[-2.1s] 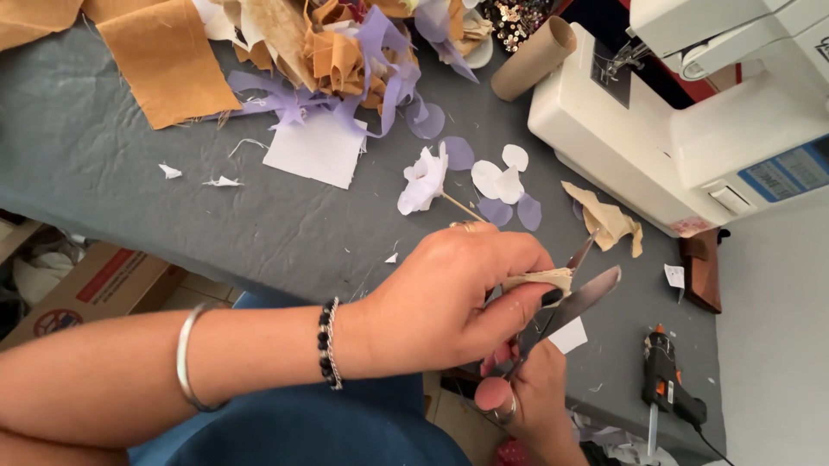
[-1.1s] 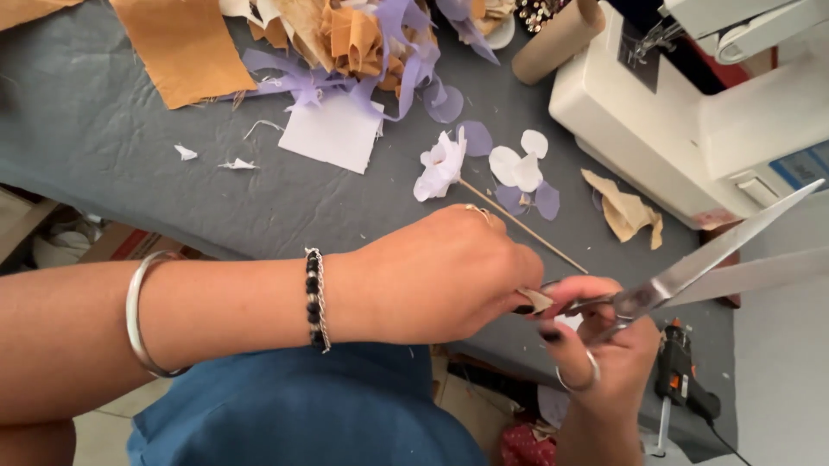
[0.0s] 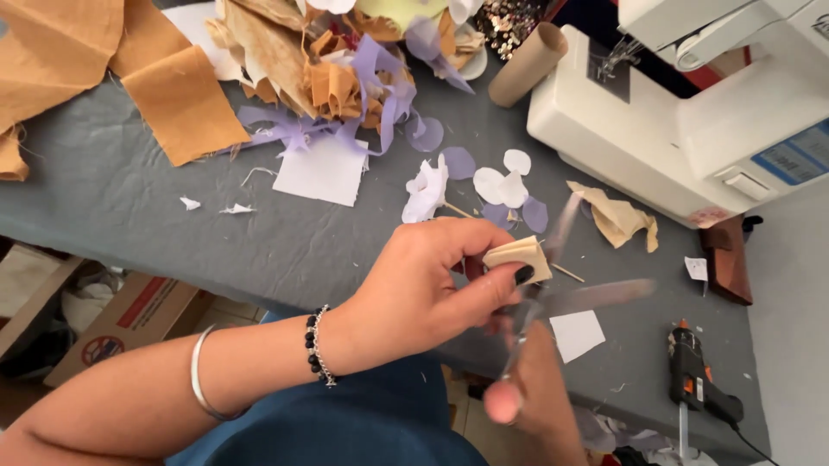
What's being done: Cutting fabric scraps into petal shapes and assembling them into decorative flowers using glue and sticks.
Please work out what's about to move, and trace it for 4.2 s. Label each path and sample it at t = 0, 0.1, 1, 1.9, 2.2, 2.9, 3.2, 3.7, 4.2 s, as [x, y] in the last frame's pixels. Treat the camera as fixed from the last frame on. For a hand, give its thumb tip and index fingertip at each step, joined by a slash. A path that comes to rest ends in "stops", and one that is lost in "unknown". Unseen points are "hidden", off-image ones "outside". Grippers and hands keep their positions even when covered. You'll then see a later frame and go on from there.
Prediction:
metal scissors: [534, 306] [531, 299] [545, 279] [539, 315] [534, 301] [532, 282] [521, 271] [513, 268] [513, 268]
beige fabric flower cutout: [521, 258] [520, 251] [523, 242] [516, 260] [504, 259] [460, 249] [452, 240] [498, 185] [482, 199]
left hand: [512, 271]/[509, 289] [515, 265]/[499, 287] [506, 259]/[495, 279] [491, 271]/[468, 280] [479, 269]/[480, 280] [443, 260]/[444, 270] [447, 250]/[448, 248] [491, 197]/[489, 184] [472, 198]/[479, 178]
right hand: [506, 404]/[479, 322] [494, 402]/[478, 352] [484, 372]/[488, 352] [498, 393]/[513, 376] [499, 397]/[502, 358] [512, 364]/[535, 338] [550, 337]/[545, 268] [515, 189]/[514, 177] [501, 209]/[501, 200]

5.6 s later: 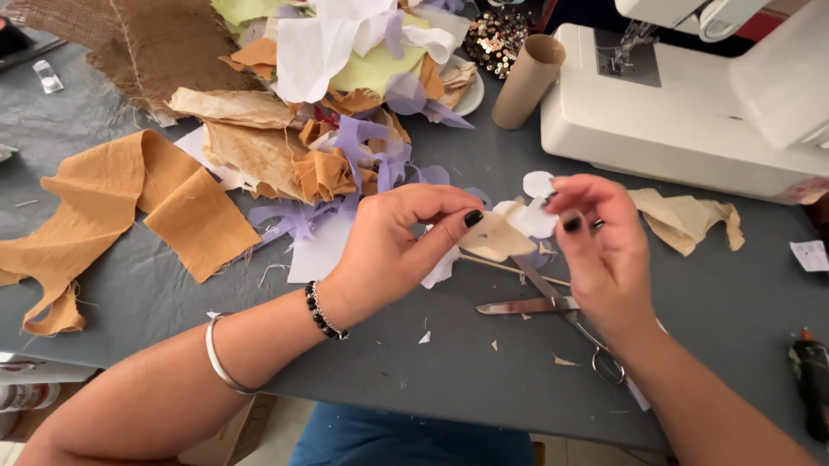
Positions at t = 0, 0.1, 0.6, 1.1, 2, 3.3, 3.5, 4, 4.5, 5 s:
metal scissors: [557, 304] [557, 304] [557, 304] [557, 304] [557, 304] [563, 407] [542, 378] [524, 374] [549, 364] [545, 382]
beige fabric flower cutout: [495, 237] [499, 252] [512, 228] [510, 232] [402, 314] [488, 312] [477, 300] [463, 316] [473, 321] [474, 329]
left hand: [472, 218]/[482, 213] [475, 222]/[484, 221] [471, 253]/[494, 262] [455, 260]/[509, 225] [411, 357]/[421, 339] [539, 366]/[544, 325] [526, 352]/[520, 314] [507, 351]/[495, 313] [519, 355]/[504, 322] [520, 370]/[504, 334]
right hand: [568, 215]/[559, 188] [557, 256]/[543, 198] [532, 229]/[534, 199] [536, 241]/[547, 184] [615, 370]/[590, 306] outside/[503, 403] outside/[494, 403] outside/[485, 405] outside/[494, 411] outside/[500, 432]

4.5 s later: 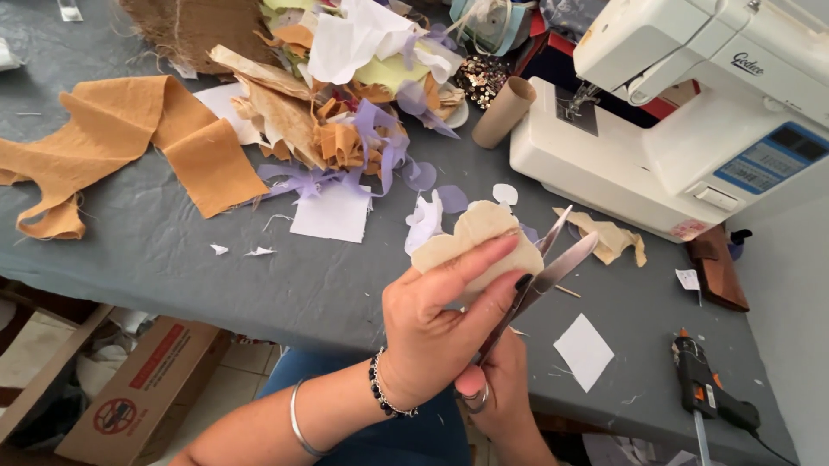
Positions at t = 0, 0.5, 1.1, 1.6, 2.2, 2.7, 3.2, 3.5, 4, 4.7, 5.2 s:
metal scissors: [525, 298] [523, 306] [517, 322] [618, 296] [623, 316] [512, 312] [520, 305] [517, 304] [516, 301] [520, 313] [520, 317]
beige fabric flower cutout: [482, 246] [483, 249] [475, 251] [495, 314] [469, 288] [481, 254] [489, 258] [489, 259] [478, 252] [478, 249] [473, 244]
left hand: [511, 276]/[508, 242] [512, 285]/[509, 248] [492, 294]/[506, 257] [463, 351]/[478, 361] [485, 316]/[483, 271] [502, 274]/[484, 249] [510, 270]/[486, 257] [508, 272]/[485, 257] [498, 266]/[479, 244] [491, 266]/[481, 230] [479, 265]/[478, 222]
right hand: [469, 383]/[466, 358] [479, 393]/[471, 372] [482, 404]/[493, 388] [522, 320]/[541, 283] [523, 316]/[548, 319] [491, 400]/[461, 353] [482, 385]/[465, 352] [482, 380]/[473, 355] [478, 379]/[474, 359] [486, 393]/[502, 378] [494, 403]/[513, 389]

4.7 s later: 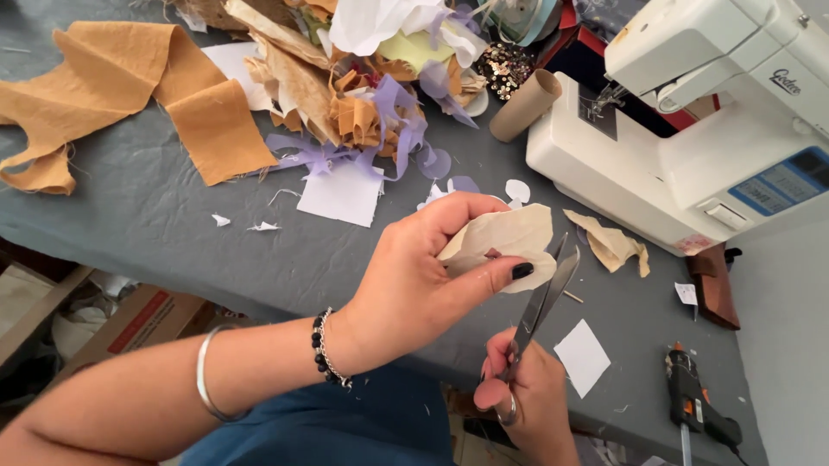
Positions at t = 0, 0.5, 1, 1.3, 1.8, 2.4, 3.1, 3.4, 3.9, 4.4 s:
metal scissors: [534, 315] [536, 318] [624, 315] [628, 321] [533, 303] [532, 300] [521, 314] [523, 321] [520, 327] [595, 310]
beige fabric flower cutout: [503, 245] [498, 240] [494, 318] [495, 290] [503, 258] [502, 261] [485, 255] [487, 258] [481, 260] [470, 335]
left hand: [516, 264]/[508, 226] [503, 262]/[506, 217] [486, 339]/[484, 321] [500, 298]/[488, 310] [517, 268]/[503, 284] [516, 274]/[502, 286] [495, 273]/[487, 285] [487, 276]/[492, 285] [474, 284]/[459, 290] [464, 355]/[439, 336]
right hand: [491, 393]/[502, 377] [495, 403]/[510, 389] [526, 319]/[544, 304] [546, 320]/[552, 315] [487, 392]/[472, 356] [484, 382]/[473, 365] [485, 396]/[494, 378] [491, 407]/[501, 386] [483, 414]/[506, 396] [491, 336]/[521, 318]

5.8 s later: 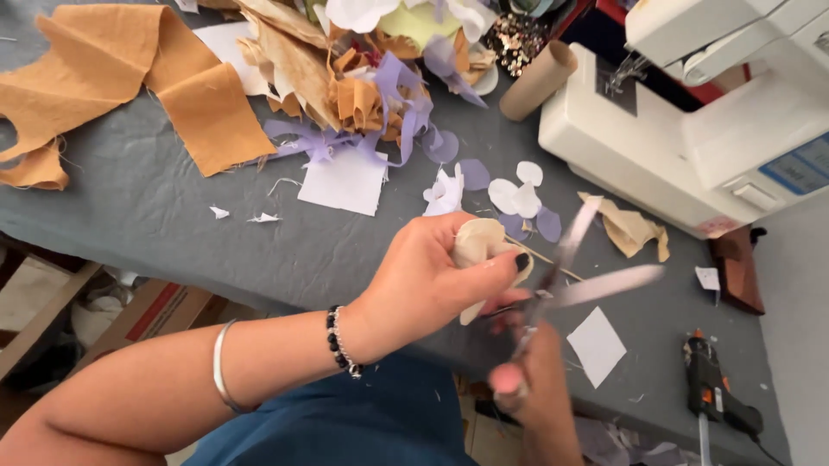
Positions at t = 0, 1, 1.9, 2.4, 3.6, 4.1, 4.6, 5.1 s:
metal scissors: [541, 300] [597, 280] [547, 276] [542, 282] [542, 300] [537, 311] stops
beige fabric flower cutout: [484, 254] [493, 263] [520, 262] [513, 257] [515, 269] [506, 256] stops
left hand: [519, 259]/[497, 272] [528, 268]/[517, 277] [541, 265]/[530, 271] [547, 262]/[530, 275] [541, 279]/[513, 307] [528, 283]/[498, 285] [527, 280]/[500, 297] [527, 287]/[496, 289]
right hand: [509, 379]/[483, 319] [536, 296]/[524, 301] [497, 364]/[486, 322] [498, 368]/[495, 343] [502, 394]/[501, 359] [506, 398]/[511, 367] [500, 407]/[501, 360] [509, 399]/[512, 367]

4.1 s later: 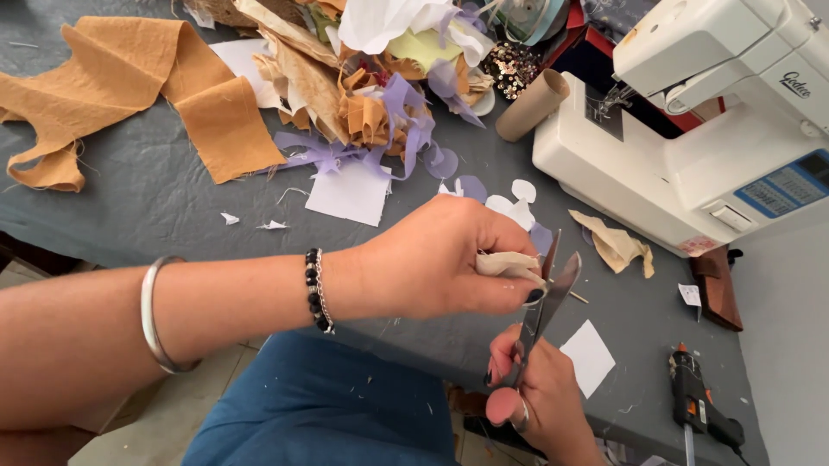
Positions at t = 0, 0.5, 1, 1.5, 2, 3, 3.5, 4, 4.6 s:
metal scissors: [535, 320] [537, 320] [535, 322] [538, 319] [537, 323] [528, 317] [524, 314] [541, 280] [527, 290]
beige fabric flower cutout: [509, 265] [516, 271] [513, 266] [523, 262] [519, 264] [506, 264] [490, 269] [450, 258] [454, 267]
left hand: [529, 291]/[501, 293] [529, 288]/[503, 304] [528, 295]/[499, 297] [525, 290]/[505, 298] [523, 292]/[497, 293] [509, 296]/[479, 279] [505, 295]/[474, 266] [476, 237]/[447, 260] [462, 228]/[494, 227]
right hand: [507, 404]/[508, 376] [502, 412]/[499, 369] [509, 405]/[509, 377] [508, 410]/[506, 375] [510, 404]/[509, 383] [506, 405]/[509, 380] [503, 401]/[509, 379] [533, 367]/[552, 328] [479, 292]/[475, 260]

